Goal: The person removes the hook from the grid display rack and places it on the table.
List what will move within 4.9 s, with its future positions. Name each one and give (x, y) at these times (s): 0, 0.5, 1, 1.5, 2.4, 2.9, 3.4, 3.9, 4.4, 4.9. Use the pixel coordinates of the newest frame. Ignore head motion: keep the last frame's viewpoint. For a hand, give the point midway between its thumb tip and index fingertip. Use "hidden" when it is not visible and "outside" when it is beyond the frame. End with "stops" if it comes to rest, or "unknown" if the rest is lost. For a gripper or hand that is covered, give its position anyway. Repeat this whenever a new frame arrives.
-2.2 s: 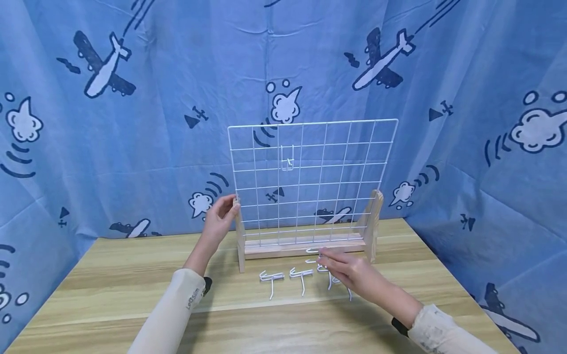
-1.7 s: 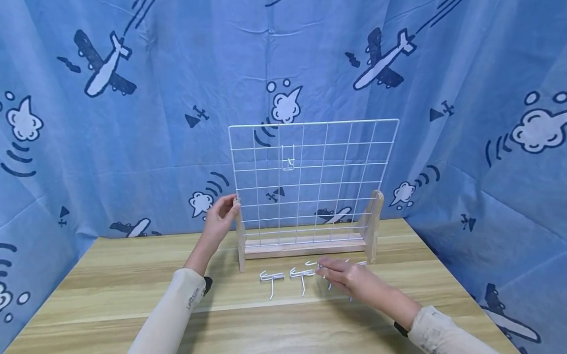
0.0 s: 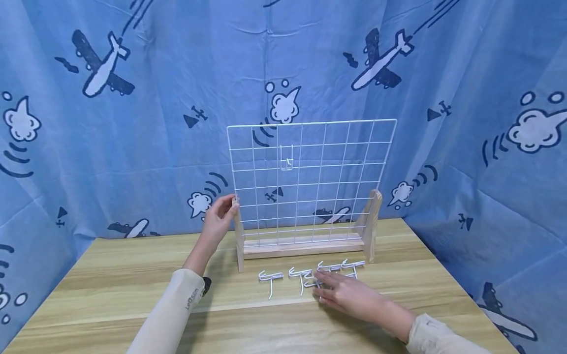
right hand: (325, 295) (326, 299) (323, 274) (316, 239) (306, 170) (298, 162) (296, 159) (297, 156) (300, 154) (305, 164)

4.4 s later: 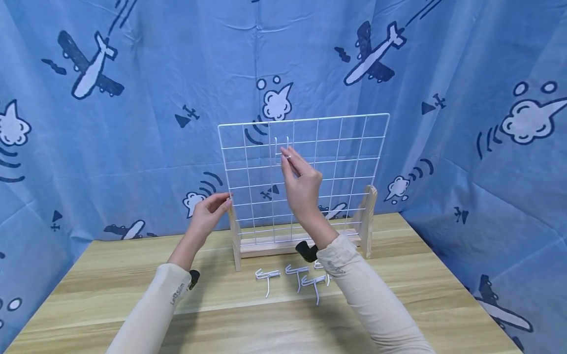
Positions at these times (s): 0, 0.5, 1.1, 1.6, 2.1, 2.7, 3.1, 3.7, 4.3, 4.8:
white metal display hook: (282, 151) (285, 158) (289, 172) (290, 187) (287, 202) (282, 220) (282, 236) (283, 254) (283, 275) (282, 283)
right hand: (291, 152) (296, 162) (300, 177) (302, 193) (299, 210) (293, 228) (293, 244) (294, 262) (295, 282) (294, 290)

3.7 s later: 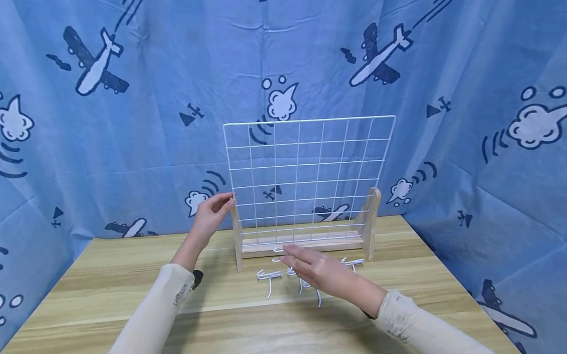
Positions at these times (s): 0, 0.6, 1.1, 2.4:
white metal display hook: (286, 255) (285, 277) (284, 284) (282, 285)
right hand: (298, 263) (298, 283) (296, 291) (293, 295)

